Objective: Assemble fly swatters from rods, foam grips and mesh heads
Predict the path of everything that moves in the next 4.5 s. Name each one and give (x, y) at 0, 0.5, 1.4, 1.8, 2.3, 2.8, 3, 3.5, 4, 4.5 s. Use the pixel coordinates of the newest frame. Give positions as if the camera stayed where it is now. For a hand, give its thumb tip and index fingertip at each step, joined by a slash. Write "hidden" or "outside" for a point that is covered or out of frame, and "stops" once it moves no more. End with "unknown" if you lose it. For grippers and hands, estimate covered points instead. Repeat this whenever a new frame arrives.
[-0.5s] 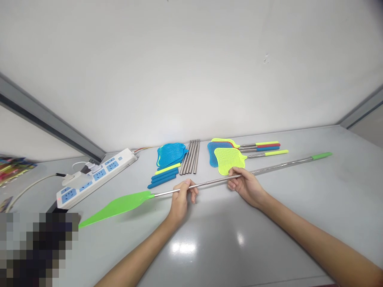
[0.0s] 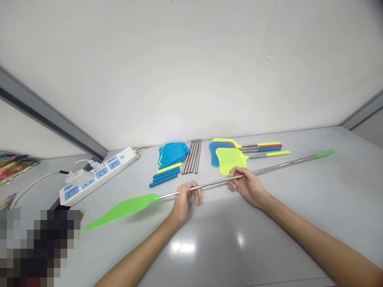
green fly swatter with long metal rod: (214, 183) (215, 184) (217, 185) (219, 190) (218, 192) (220, 188) (221, 186) (223, 185) (221, 190) (220, 195)
left hand: (192, 183)/(200, 197) (193, 184)/(202, 199) (195, 184)/(197, 204) (201, 188)/(199, 209) (203, 189)/(202, 211) (199, 183)/(202, 203) (182, 178)/(192, 195) (188, 180)/(198, 193) (193, 184)/(205, 206) (200, 189)/(211, 216)
right hand: (236, 167)/(234, 176) (235, 169)/(237, 183) (234, 170)/(243, 189) (231, 176)/(241, 195) (228, 179)/(237, 200) (227, 178)/(232, 198) (227, 178)/(233, 197) (229, 177)/(234, 195) (228, 179)/(233, 200) (225, 182)/(229, 206)

